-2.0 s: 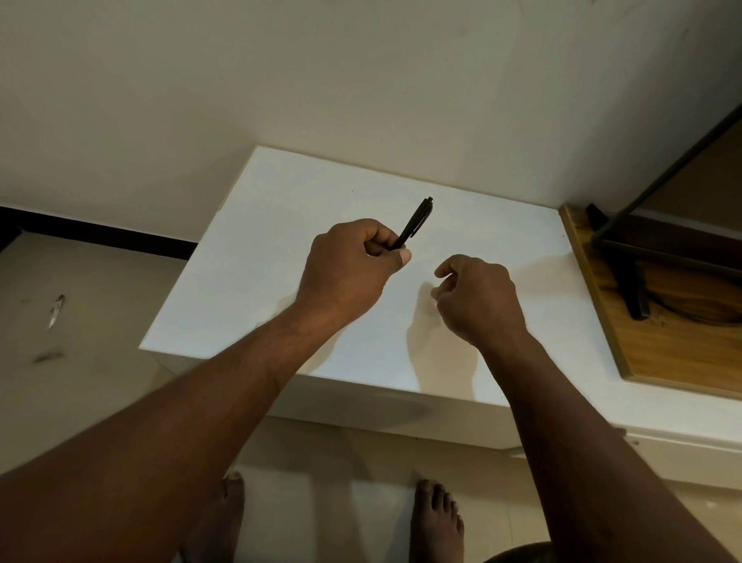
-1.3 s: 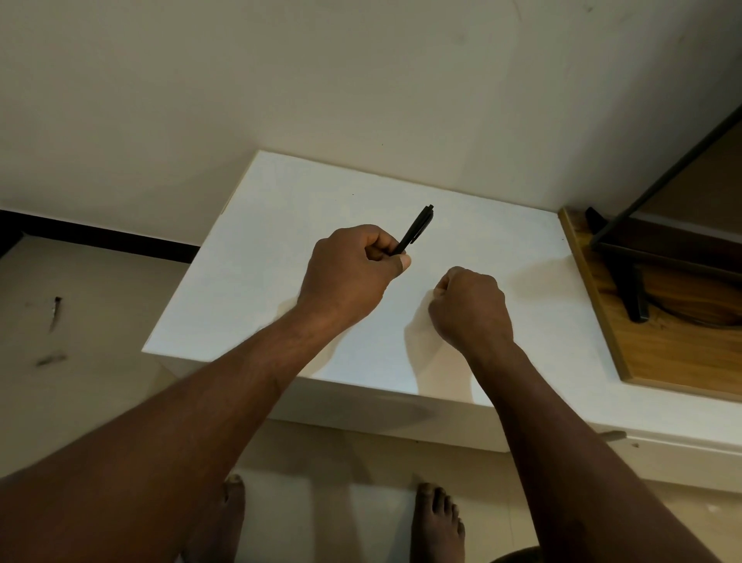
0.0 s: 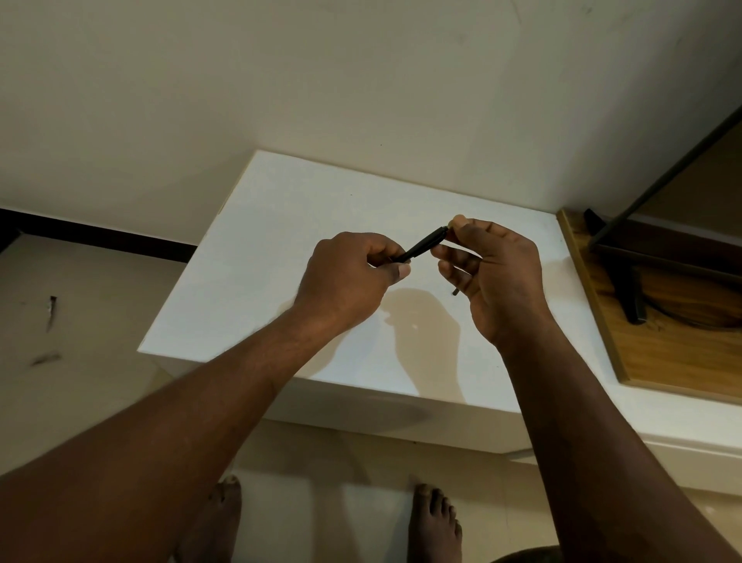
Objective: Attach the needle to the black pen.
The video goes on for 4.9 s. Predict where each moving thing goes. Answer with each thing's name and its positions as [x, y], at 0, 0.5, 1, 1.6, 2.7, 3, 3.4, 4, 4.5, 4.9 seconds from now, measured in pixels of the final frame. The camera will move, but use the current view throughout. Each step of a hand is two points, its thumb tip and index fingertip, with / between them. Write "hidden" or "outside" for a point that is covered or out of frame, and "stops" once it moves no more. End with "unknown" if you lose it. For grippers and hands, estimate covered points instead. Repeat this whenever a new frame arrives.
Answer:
small black pencil cap: [456, 291] [456, 291] [456, 291] [456, 291] [456, 291] [456, 291] [456, 291] [456, 291] [460, 271] [464, 255]
right hand: [455, 227]/[452, 229] [455, 225]/[453, 229] [457, 224]/[452, 228] [458, 220]/[454, 227] [453, 228]/[450, 230] [462, 211]/[447, 224] [459, 222]/[454, 224] [467, 212]/[458, 229] [454, 280]/[461, 272] [452, 295]/[444, 299]

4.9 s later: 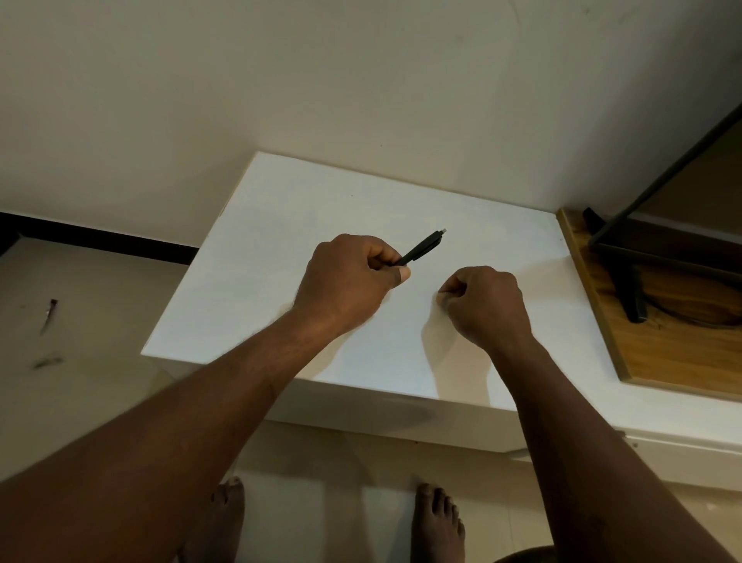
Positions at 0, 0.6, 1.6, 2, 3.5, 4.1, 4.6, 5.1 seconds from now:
black mechanical pencil: [400, 262] [399, 263] [410, 289] [411, 289] [412, 286] [410, 285] [399, 277] [384, 254]
small black pencil cap: [465, 256] [471, 229] [468, 225] [461, 225] [448, 230] [446, 233] [443, 236] [440, 237]
left hand: [403, 266]/[399, 268] [403, 267]/[401, 270] [411, 285]/[427, 227] [412, 286]/[431, 229] [409, 286]/[430, 235] [407, 284]/[428, 233] [403, 273]/[418, 245] [392, 251]/[406, 243]
right hand: [453, 295]/[445, 299] [478, 222]/[477, 225] [471, 223]/[469, 214] [462, 225]/[459, 217] [453, 231]/[448, 224] [450, 233]/[444, 225] [449, 234]/[445, 228] [449, 236]/[446, 235]

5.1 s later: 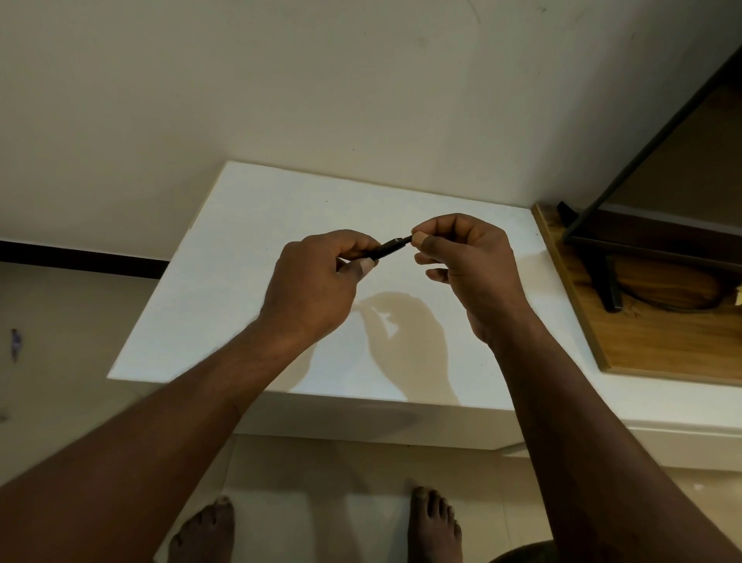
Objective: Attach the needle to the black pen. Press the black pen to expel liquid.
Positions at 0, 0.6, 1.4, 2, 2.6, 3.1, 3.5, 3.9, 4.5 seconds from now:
black mechanical pencil: [357, 259] [334, 251] [333, 254] [345, 250] [407, 252] [456, 250] [468, 259] stops
small black pencil cap: [408, 239] [392, 244] [386, 249] [391, 225] [444, 201] [487, 192] [510, 209] stops
left hand: [364, 255]/[379, 246] [343, 252]/[362, 240] [341, 253]/[360, 242] [350, 250]/[360, 236] [384, 286]/[388, 284] [410, 308]/[410, 304] [419, 311]/[419, 316] [418, 311]/[417, 320] [417, 315]/[415, 322]
right hand: [421, 237]/[417, 236] [405, 241]/[402, 244] [398, 239]/[393, 254] [399, 230]/[391, 243] [438, 221]/[422, 225] [492, 197]/[450, 197] [518, 195]/[482, 248] [508, 200]/[487, 253] [509, 201]/[488, 252]

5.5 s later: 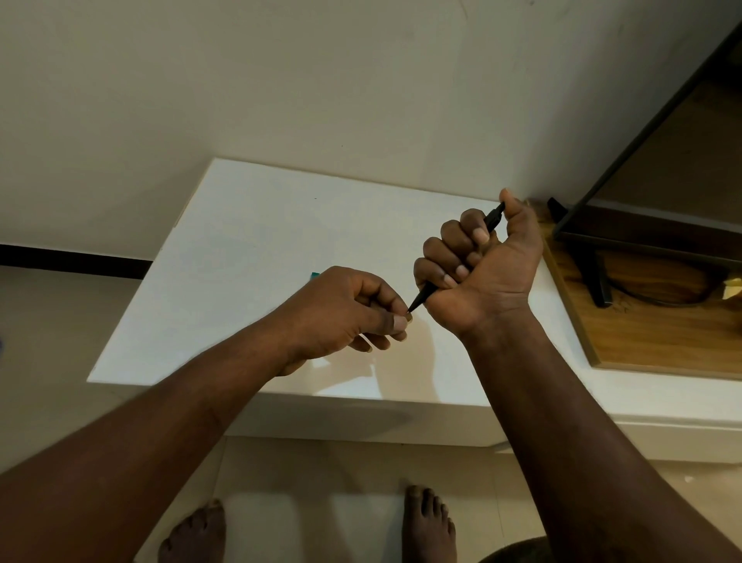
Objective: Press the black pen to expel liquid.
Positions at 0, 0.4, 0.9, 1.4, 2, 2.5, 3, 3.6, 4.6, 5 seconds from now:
left hand: [400, 318]/[406, 318] [400, 318]/[405, 316] [392, 326]/[395, 325] [385, 325]/[395, 324] [385, 310]/[384, 352] [384, 296]/[389, 350] [381, 288]/[389, 345] [379, 287]/[388, 342] [383, 280]/[395, 332] [383, 276]/[399, 329]
right hand: [497, 195]/[480, 247] [504, 195]/[480, 247] [503, 193]/[482, 245] [509, 192]/[482, 245] [515, 195]/[487, 243] [513, 193]/[485, 244] [507, 192]/[485, 242] [506, 192]/[485, 243] [501, 193]/[482, 244] [498, 194]/[479, 246]

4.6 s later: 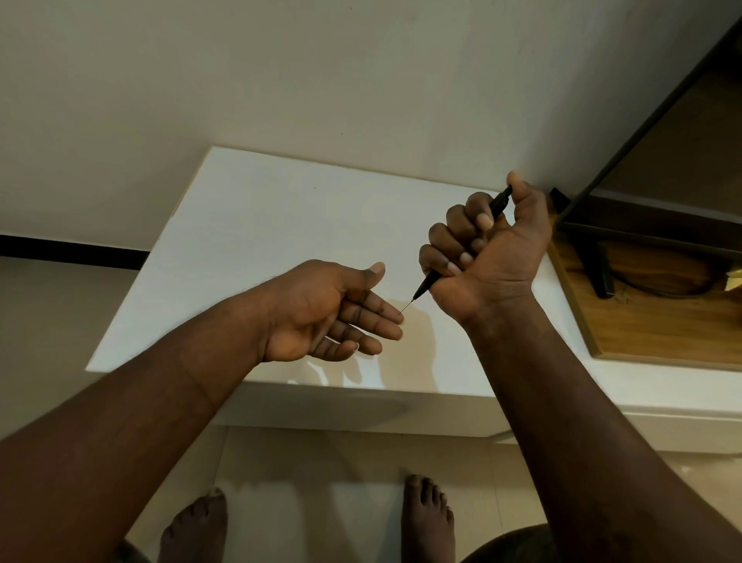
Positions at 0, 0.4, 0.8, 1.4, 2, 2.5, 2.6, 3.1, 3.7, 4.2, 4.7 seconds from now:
black mechanical pencil: [463, 243] [459, 244] [457, 246] [456, 246] [457, 242] [457, 244] [454, 246] [426, 242] [377, 256] [386, 285] [384, 288]
small black pencil cap: [508, 190] [504, 192] [502, 192] [500, 194] [501, 192] [503, 191] [496, 193] [455, 192] [375, 211] [386, 248] [388, 249]
teal lead refill case: [315, 266] [315, 266] [315, 266] [315, 266] [315, 266] [315, 266] [315, 266] [315, 266] [314, 273] [314, 278] [321, 279]
left hand: [383, 269]/[395, 322] [383, 264]/[399, 318] [385, 261]/[401, 315] [385, 260]/[404, 313] [381, 251]/[402, 309] [396, 271]/[404, 308] [401, 289]/[404, 309] [399, 297]/[391, 302] [379, 292]/[364, 298] [325, 306]/[313, 253] [334, 293]/[313, 262]
right hand: [504, 180]/[484, 232] [501, 181]/[481, 234] [497, 182]/[477, 235] [499, 182]/[475, 237] [512, 178]/[469, 235] [516, 175]/[473, 235] [511, 176]/[470, 237] [443, 204]/[406, 221] [368, 260]/[380, 270] [376, 301]/[396, 294] [371, 303]/[395, 299]

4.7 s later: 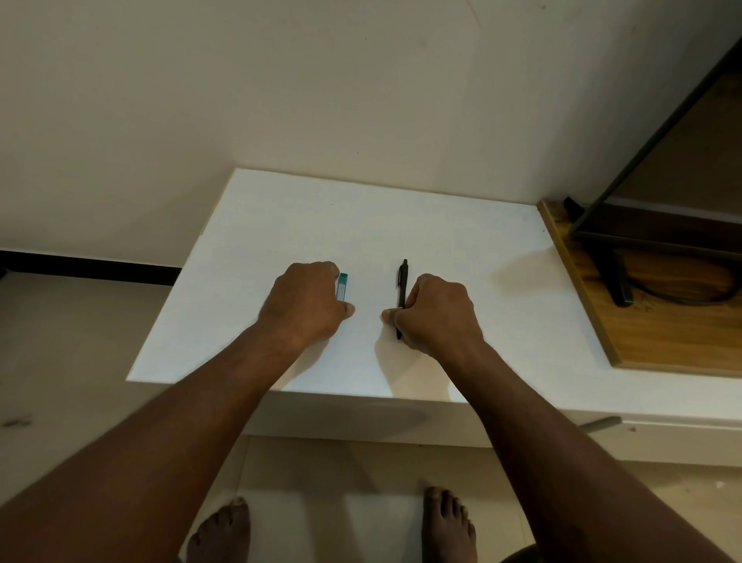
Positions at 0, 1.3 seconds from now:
right hand: [389, 314]/[412, 311] [383, 293]/[417, 304]

